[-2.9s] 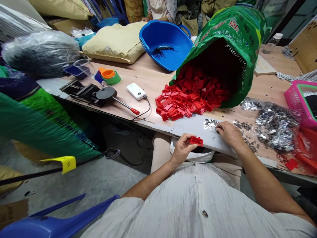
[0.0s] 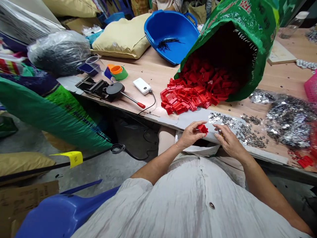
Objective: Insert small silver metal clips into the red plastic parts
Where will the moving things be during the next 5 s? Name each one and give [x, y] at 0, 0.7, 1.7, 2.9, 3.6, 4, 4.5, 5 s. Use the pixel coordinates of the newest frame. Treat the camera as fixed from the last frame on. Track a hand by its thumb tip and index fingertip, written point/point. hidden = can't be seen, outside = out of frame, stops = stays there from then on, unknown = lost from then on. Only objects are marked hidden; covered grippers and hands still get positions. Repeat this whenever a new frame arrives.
red plastic part: hidden hidden hidden hidden [195, 112] [200, 141] [203, 142] [207, 140]
small yellow-handled screwdriver: [219, 132] [214, 132] hidden hidden hidden [208, 137] [249, 135] [244, 130]
left hand: [207, 136]/[207, 122] [206, 132]/[210, 125] [202, 128]/[199, 130] [195, 140]/[191, 137] [194, 139]/[195, 140] [201, 134]/[201, 130] [208, 140]/[207, 133] [209, 142]/[209, 132]
right hand: [215, 134]/[212, 126] [211, 133]/[208, 132] [209, 138]/[205, 128] [198, 122]/[196, 116] [198, 112]/[201, 116] [204, 139]/[204, 145] [245, 134]/[243, 134] [240, 131]/[240, 130]

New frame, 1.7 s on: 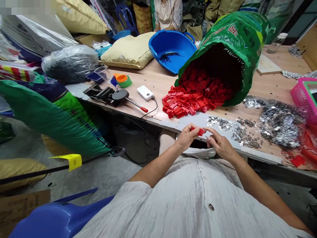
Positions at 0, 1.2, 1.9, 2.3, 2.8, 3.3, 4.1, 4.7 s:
red plastic part: hidden hidden [194, 115] [199, 141] [202, 142] [205, 140] [207, 143] [211, 141]
small yellow-handled screwdriver: hidden hidden hidden [206, 137] [244, 136] [240, 132] [224, 139] [233, 144]
left hand: [200, 129]/[198, 131] [194, 142]/[191, 139] [194, 140]/[194, 141] [199, 134]/[199, 131] [206, 140]/[206, 134] [207, 141]/[207, 133] [205, 137]/[211, 138] [211, 145]/[208, 136]
right hand: [208, 138]/[203, 129] [197, 125]/[195, 119] [197, 116]/[200, 119] [203, 139]/[203, 145] [241, 135]/[239, 135] [236, 133]/[236, 132] [216, 138]/[215, 138] [226, 142]/[225, 143]

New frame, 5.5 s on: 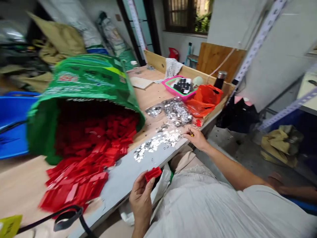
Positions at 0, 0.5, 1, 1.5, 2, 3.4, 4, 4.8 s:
red plastic part: [153, 174] [133, 179] [133, 184] [137, 186] [138, 187] [136, 188] [130, 189] [131, 186]
small yellow-handled screwdriver: [191, 134] [151, 149] [149, 168] [148, 172] [153, 164] [153, 154] [151, 161] [147, 175]
left hand: [152, 177]/[145, 172] [136, 184]/[126, 180] [139, 186]/[131, 181] [143, 186]/[136, 180] [143, 187]/[136, 181] [137, 192]/[131, 187] [130, 194]/[126, 187] [131, 189]/[127, 177]
right hand: [183, 134]/[184, 135] [141, 158]/[144, 156] [144, 173]/[143, 175] [145, 174]/[142, 179] [146, 173]/[150, 170] [150, 161]/[150, 159] [150, 151]/[152, 151] [141, 183]/[140, 185]

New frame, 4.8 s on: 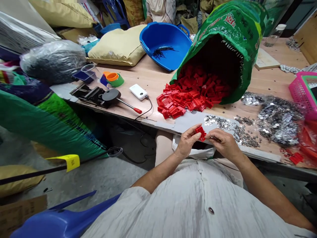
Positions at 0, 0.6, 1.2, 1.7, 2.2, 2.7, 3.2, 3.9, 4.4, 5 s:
red plastic part: [201, 133] [203, 135] [203, 135] [204, 135] [204, 135] [204, 136] [200, 132] [201, 132] [197, 134] [201, 142]
left hand: [201, 134]/[202, 125] [203, 137]/[204, 127] [204, 136]/[205, 127] [205, 136]/[206, 127] [205, 136]/[206, 127] [208, 142]/[206, 132] [204, 137]/[205, 130] [204, 136]/[206, 131] [203, 138]/[201, 131] [199, 136]/[200, 139]

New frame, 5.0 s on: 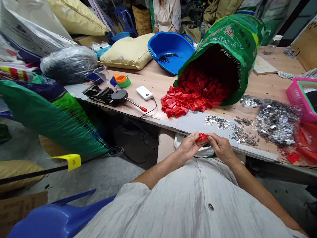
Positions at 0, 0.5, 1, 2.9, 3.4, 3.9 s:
left hand: [200, 132]/[201, 135] [199, 131]/[201, 133] [199, 132]/[201, 133] [179, 115]/[179, 110] [179, 115]/[180, 114] [200, 130]/[196, 128]

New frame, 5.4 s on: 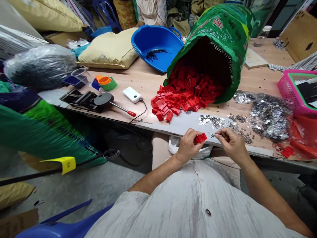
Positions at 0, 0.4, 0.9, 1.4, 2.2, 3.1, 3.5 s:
red plastic part: [200, 138] [202, 140] [202, 142] [204, 145] [200, 139] stops
small yellow-handled screwdriver: [223, 136] [215, 140] [217, 142] [219, 140] hidden hidden hidden
left hand: [205, 141]/[203, 135] [206, 142]/[206, 137] [204, 144]/[206, 138] [205, 147]/[209, 142] [206, 144]/[202, 137] stops
right hand: [216, 135]/[217, 135] [209, 139]/[208, 139] [211, 141]/[207, 140] [210, 142]/[212, 141] [217, 127]/[214, 127] [214, 126]/[213, 127] [218, 126]/[216, 127]

